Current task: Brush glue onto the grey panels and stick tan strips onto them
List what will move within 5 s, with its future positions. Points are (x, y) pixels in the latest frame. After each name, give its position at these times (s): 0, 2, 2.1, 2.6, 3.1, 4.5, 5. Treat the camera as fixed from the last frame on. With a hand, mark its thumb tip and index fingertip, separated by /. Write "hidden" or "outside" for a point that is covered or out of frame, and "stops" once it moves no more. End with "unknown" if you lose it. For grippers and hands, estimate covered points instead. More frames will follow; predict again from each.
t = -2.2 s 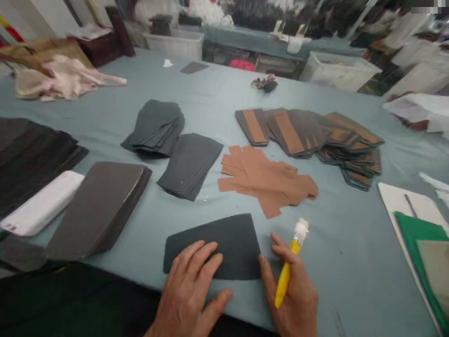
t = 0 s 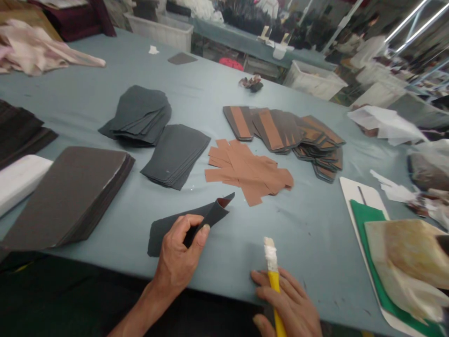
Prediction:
yellow-handled glue brush: (275, 290) (164, 198) (151, 200) (114, 209) (128, 202) (112, 222) (100, 228)
dark grey-green fabric panel: (189, 227) (148, 248) stops
left hand: (205, 225)/(206, 228) (99, 247)/(105, 242) (57, 226)/(67, 216) (69, 202)/(87, 194) (68, 200)/(85, 193) (71, 201)/(86, 195) (75, 201)/(89, 194)
right hand: (258, 308)/(256, 295) (151, 182)/(159, 198) (134, 185)/(148, 202) (93, 196)/(115, 211) (111, 190)/(131, 202) (98, 210)/(116, 219) (83, 215)/(103, 228)

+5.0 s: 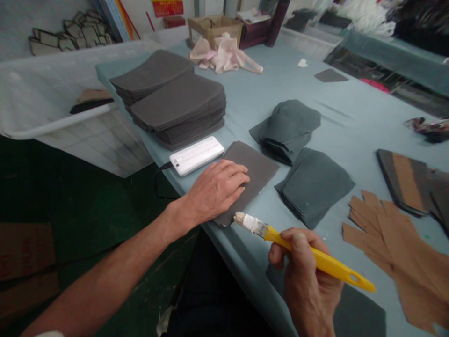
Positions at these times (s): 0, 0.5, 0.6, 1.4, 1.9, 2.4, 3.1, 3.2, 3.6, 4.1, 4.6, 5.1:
yellow-handled glue brush: (300, 249) (299, 257) (295, 260) (290, 261) (288, 279) (304, 274) (292, 244) (293, 245) (291, 250) (286, 261) (297, 251) (293, 251)
right hand: (296, 228)/(282, 240) (279, 233)/(271, 244) (271, 242)/(265, 251) (259, 252)/(257, 256) (260, 266)/(254, 272) (271, 249)/(268, 266) (283, 223)/(276, 237) (282, 223)/(276, 239) (273, 220)/(267, 246) (256, 235)/(256, 261) (273, 222)/(269, 248) (269, 229)/(262, 256)

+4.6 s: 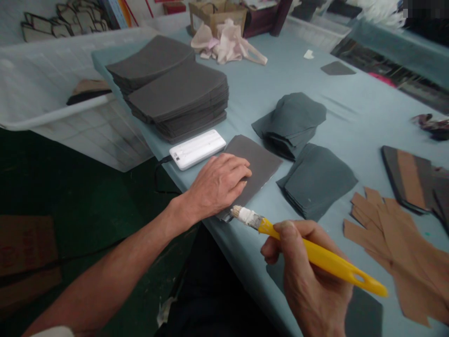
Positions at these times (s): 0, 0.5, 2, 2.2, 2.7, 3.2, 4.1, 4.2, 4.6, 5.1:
yellow-handled glue brush: (300, 246) (296, 247) (301, 213) (303, 211) (310, 203) (315, 192) (322, 174) (323, 171) (326, 161) (344, 152)
right hand: (276, 218)/(271, 244) (271, 224)/(263, 251) (291, 192)/(283, 214) (293, 190)/(285, 212) (298, 181)/(292, 203) (307, 172)/(297, 192) (312, 153)/(304, 176) (314, 150)/(306, 173) (316, 142)/(308, 164) (330, 133)/(321, 153)

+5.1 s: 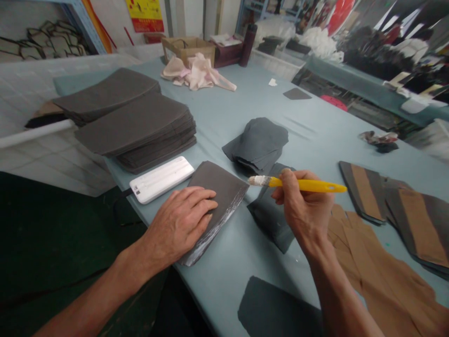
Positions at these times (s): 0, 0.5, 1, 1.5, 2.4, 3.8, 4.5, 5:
yellow-handled glue brush: (297, 184) (294, 198) (285, 212) (282, 210) (283, 215) (268, 236) (217, 214) (189, 242)
left hand: (208, 213)/(216, 208) (208, 212)/(216, 208) (209, 213)/(216, 208) (209, 213)/(216, 208) (209, 214)/(217, 208) (233, 236)/(224, 210) (234, 240)/(228, 211) (232, 237)/(239, 212)
right hand: (282, 167)/(280, 183) (278, 185)/(275, 192) (265, 202)/(263, 207) (262, 206)/(258, 210) (259, 210)/(258, 213) (299, 227)/(255, 226) (215, 208)/(207, 209) (185, 237)/(182, 245)

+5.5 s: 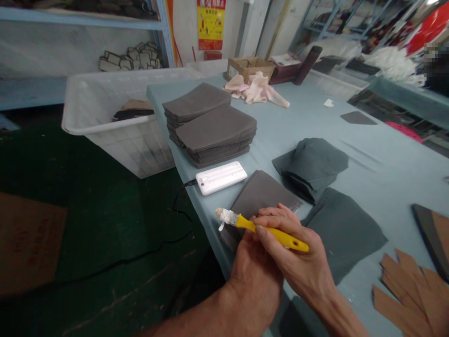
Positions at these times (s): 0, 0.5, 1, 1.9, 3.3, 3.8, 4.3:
yellow-handled glue brush: (262, 230) (266, 223) (274, 201) (281, 179) (270, 205) (282, 212) (269, 214)
right hand: (257, 226)/(252, 225) (262, 219)/(257, 218) (271, 197)/(267, 201) (281, 176)/(277, 179) (269, 202)/(265, 203) (281, 217)/(277, 208) (268, 215)/(263, 210)

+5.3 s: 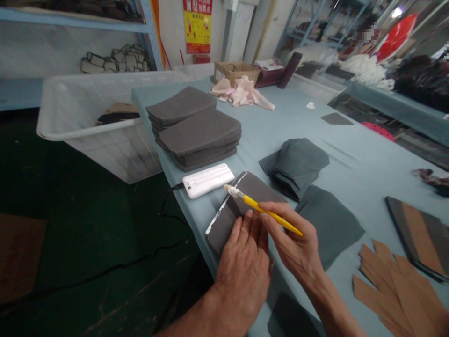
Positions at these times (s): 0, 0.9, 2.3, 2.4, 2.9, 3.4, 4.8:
yellow-handled glue brush: (262, 210) (251, 234) (250, 228) (256, 219) (269, 193) (275, 178) (345, 258)
left hand: (273, 253)/(263, 218) (270, 254)/(275, 222) (266, 251)/(268, 227) (269, 254)/(267, 226) (274, 252)/(262, 220) (275, 255)/(265, 221) (250, 214)/(261, 210)
right hand: (261, 214)/(257, 209) (249, 238)/(241, 236) (248, 218)/(243, 227) (253, 211)/(249, 219) (267, 181)/(264, 189) (274, 166)/(271, 174) (365, 251)/(333, 247)

